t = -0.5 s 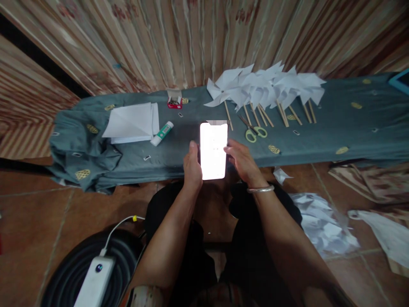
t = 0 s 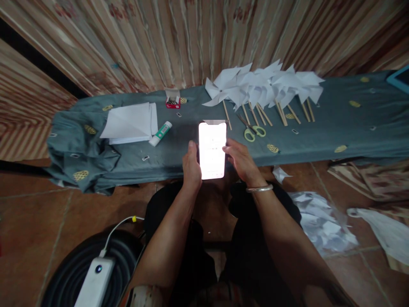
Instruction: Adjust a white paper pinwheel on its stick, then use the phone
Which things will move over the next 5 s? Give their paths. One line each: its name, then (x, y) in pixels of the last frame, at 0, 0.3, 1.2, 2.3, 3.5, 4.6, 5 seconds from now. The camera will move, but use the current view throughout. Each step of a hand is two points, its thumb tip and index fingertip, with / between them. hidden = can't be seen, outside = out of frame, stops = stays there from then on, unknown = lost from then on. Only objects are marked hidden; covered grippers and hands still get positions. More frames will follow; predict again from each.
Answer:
smartphone with lit screen: (212, 150) (212, 150) (212, 149) (201, 148) (201, 149) (204, 151) (204, 151)
left hand: (191, 137)/(206, 145) (192, 137)/(207, 145) (191, 137)/(206, 143) (178, 136)/(195, 143) (179, 138)/(195, 145) (183, 138)/(199, 146) (184, 139)/(199, 148)
right hand: (219, 147)/(216, 150) (220, 147)/(215, 150) (213, 158)/(214, 149) (214, 164)/(210, 159) (207, 154)/(214, 164) (204, 163)/(207, 152) (206, 160)/(208, 153)

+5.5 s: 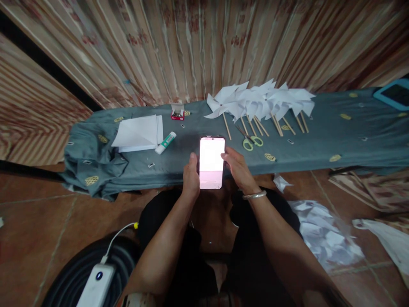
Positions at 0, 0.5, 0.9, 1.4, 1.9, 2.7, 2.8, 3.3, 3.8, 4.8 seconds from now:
smartphone with lit screen: (212, 163) (211, 162) (212, 162) (208, 159) (207, 159) stops
left hand: (193, 150)/(206, 159) (193, 150)/(205, 156) (194, 149)/(206, 156) (188, 147)/(202, 154) (186, 147)/(201, 154) stops
right hand: (219, 154)/(214, 155) (219, 155)/(217, 157) (217, 154)/(213, 153) (217, 160)/(213, 160) (212, 165)/(209, 163) (216, 163)/(217, 167) (216, 163)/(218, 167) (216, 163)/(218, 166) (215, 163)/(217, 167) (210, 173)/(206, 168)

